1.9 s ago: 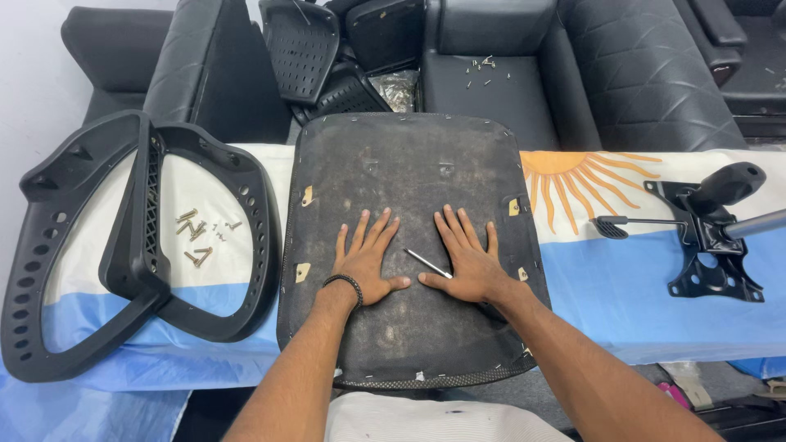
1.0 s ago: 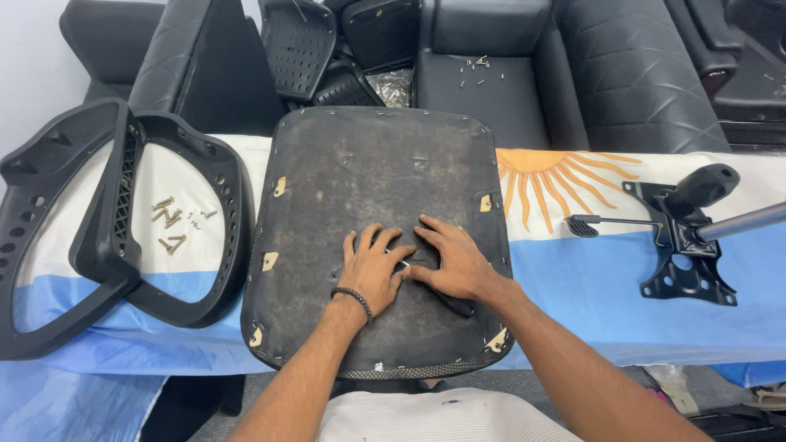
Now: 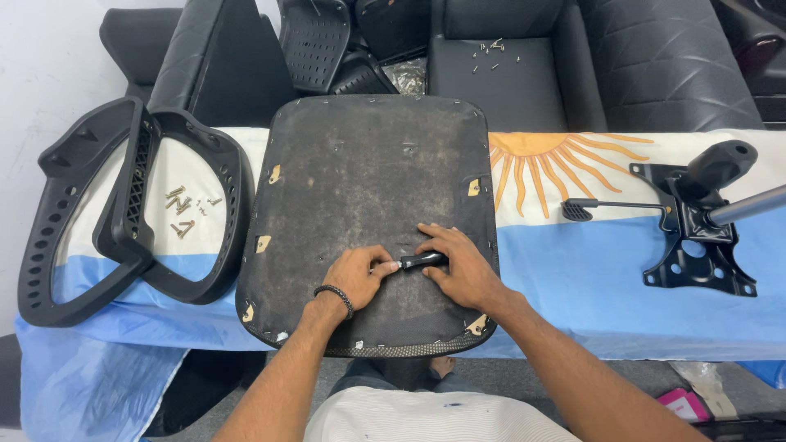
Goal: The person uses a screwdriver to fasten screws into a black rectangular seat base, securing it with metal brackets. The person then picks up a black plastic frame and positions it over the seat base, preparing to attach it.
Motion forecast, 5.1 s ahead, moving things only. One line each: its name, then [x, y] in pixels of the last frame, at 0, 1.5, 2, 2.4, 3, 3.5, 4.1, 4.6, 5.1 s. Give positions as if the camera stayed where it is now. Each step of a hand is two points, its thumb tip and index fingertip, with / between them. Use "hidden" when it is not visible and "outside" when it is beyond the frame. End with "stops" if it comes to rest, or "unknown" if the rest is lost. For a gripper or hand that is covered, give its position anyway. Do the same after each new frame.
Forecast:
black-handled screwdriver: [408, 262] [371, 241] [375, 245] [350, 241] [324, 223] [326, 219] [329, 220] [334, 221] [343, 241]
left hand: [395, 267]/[389, 270] [319, 253]/[324, 253] [305, 256]/[309, 254] [260, 240]/[260, 235] [251, 232]/[244, 220] [235, 215]/[230, 204] [230, 224]/[226, 211] [234, 198]/[234, 188] [282, 227]/[284, 216]
right hand: [425, 275]/[418, 252] [372, 254]/[388, 263] [377, 260]/[390, 271] [349, 260]/[360, 260] [317, 240]/[330, 239] [318, 235]/[330, 234] [321, 235]/[331, 236] [325, 238]/[332, 239] [339, 259]/[343, 264]

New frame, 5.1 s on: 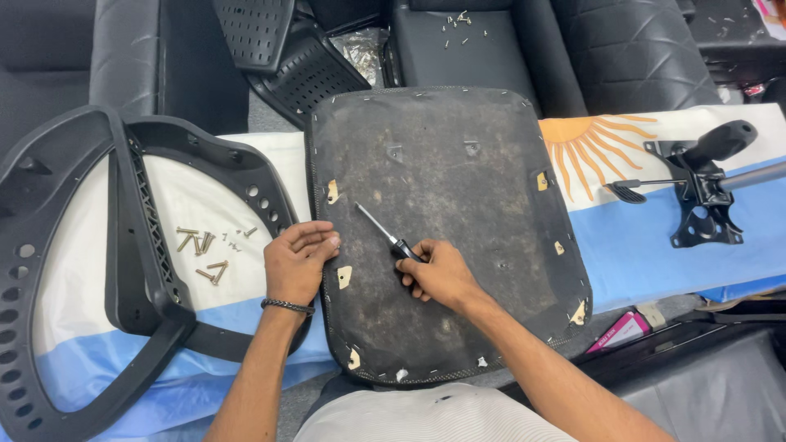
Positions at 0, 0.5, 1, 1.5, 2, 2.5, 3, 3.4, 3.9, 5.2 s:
black-handled screwdriver: [397, 244] [405, 267] [410, 270] [421, 265] [415, 275] [409, 276] [394, 277] [386, 268] [372, 261] [355, 246]
left hand: [337, 240]/[331, 226] [338, 263]/[332, 247] [337, 263]/[329, 247] [345, 262]/[348, 256] [343, 262]/[349, 254] [346, 261]/[353, 252] [356, 268]/[355, 256] [358, 265]/[355, 252] [357, 263]/[357, 249] [357, 265]/[357, 261]
right hand: [403, 265]/[405, 269] [417, 288]/[423, 291] [424, 289]/[427, 294] [445, 287]/[444, 274] [444, 288]/[436, 264] [431, 287]/[426, 257] [410, 290]/[412, 262] [401, 279]/[403, 251] [373, 257]/[389, 233] [334, 255]/[368, 234]

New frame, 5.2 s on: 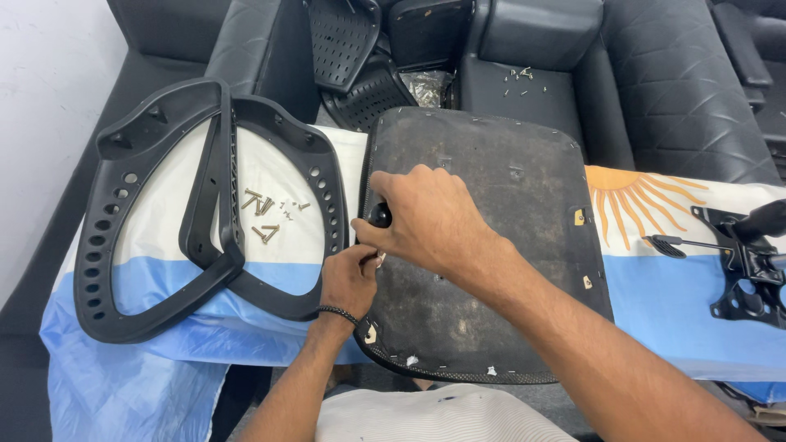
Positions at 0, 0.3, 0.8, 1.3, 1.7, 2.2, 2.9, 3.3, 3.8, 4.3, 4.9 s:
black-handled screwdriver: [379, 220] [384, 218] [389, 229] [390, 217] [390, 221] [385, 231] [390, 228] [396, 222] [394, 224] [391, 233] [390, 231]
left hand: [377, 256]/[377, 254] [390, 256]/[379, 252] [383, 251]/[379, 255] [381, 250]/[373, 253] [382, 252]/[379, 249] [377, 254]/[380, 247] [379, 254]/[381, 252] [381, 254]/[380, 256] [387, 254]/[379, 256] [391, 251]/[388, 248] [391, 246]/[386, 253]
right hand: [360, 222]/[393, 212] [368, 208]/[410, 222] [390, 234]/[382, 207] [365, 231]/[380, 202] [380, 232]/[384, 205] [392, 238]/[369, 217] [394, 242]/[385, 209] [381, 235]/[378, 203] [384, 239]/[396, 211] [400, 232]/[385, 208] [404, 230]/[384, 204]

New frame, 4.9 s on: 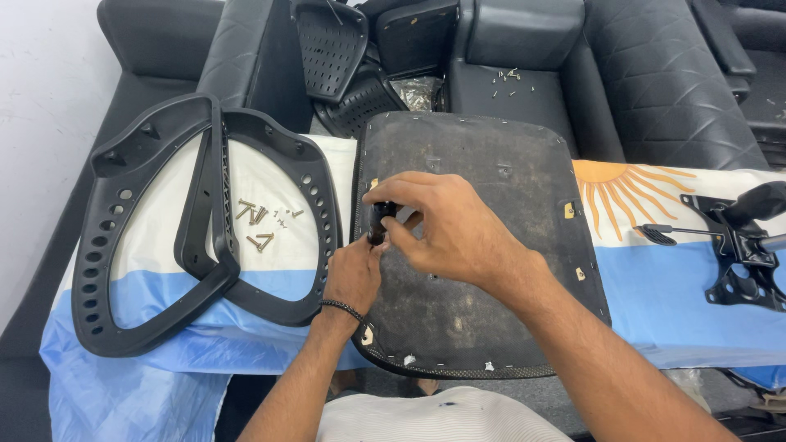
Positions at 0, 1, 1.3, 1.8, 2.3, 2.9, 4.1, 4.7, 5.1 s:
right hand: [393, 223]/[372, 198] [383, 225]/[381, 188] [380, 220]/[383, 193] [390, 227]/[383, 202] [395, 233]/[375, 211] [396, 224]/[377, 199] [391, 234]/[369, 215] [397, 231]/[373, 212] [386, 231]/[371, 205]

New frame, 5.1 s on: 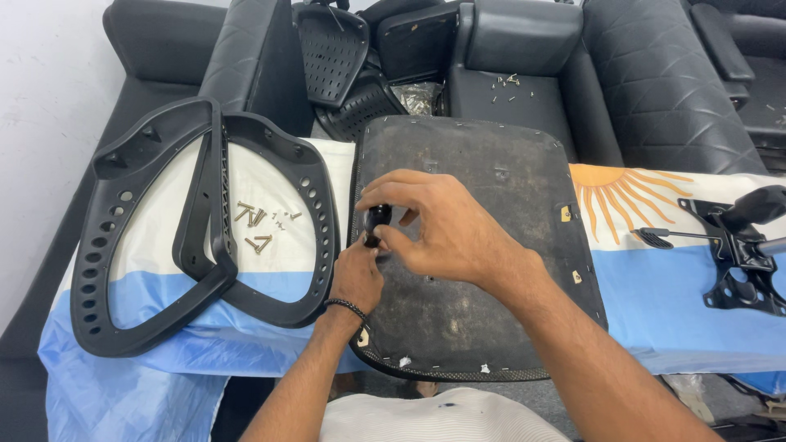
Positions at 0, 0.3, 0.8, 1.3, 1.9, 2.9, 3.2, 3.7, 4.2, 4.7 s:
left hand: [374, 250]/[382, 246] [374, 249]/[382, 243] [374, 254]/[377, 247] [374, 254]/[379, 252] [373, 257]/[382, 255] [375, 251]/[379, 249] [376, 254]/[371, 248] [374, 245]/[369, 231] [371, 249]/[377, 247] [370, 250]/[368, 254]
right hand: [381, 232]/[366, 207] [374, 234]/[378, 204] [381, 233]/[372, 212] [379, 248]/[357, 230] [378, 235]/[361, 213] [376, 236]/[364, 197] [373, 236]/[380, 206] [393, 234]/[363, 225] [369, 231]/[360, 203] [362, 238]/[367, 205]

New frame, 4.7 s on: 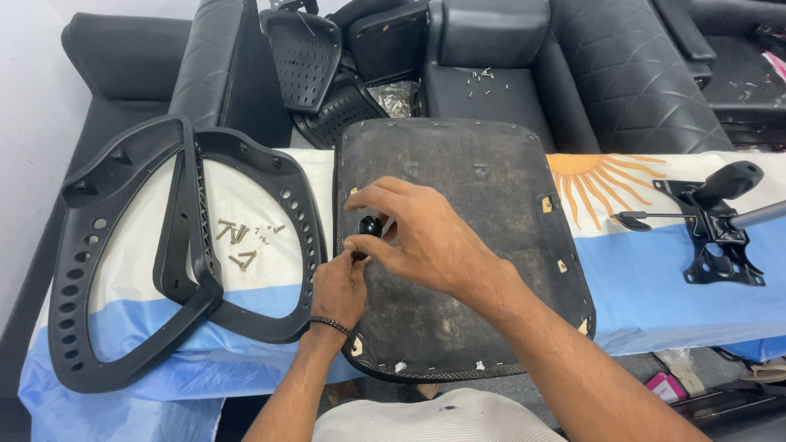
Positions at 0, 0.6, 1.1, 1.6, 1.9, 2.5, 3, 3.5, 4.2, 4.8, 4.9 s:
right hand: [353, 248]/[355, 214] [362, 238]/[362, 208] [352, 246]/[358, 215] [355, 240]/[367, 211] [366, 245]/[352, 221] [371, 246]/[355, 217] [358, 246]/[370, 216] [355, 247]/[369, 218] [360, 245]/[366, 216] [359, 248]/[374, 220] [359, 248]/[367, 215]

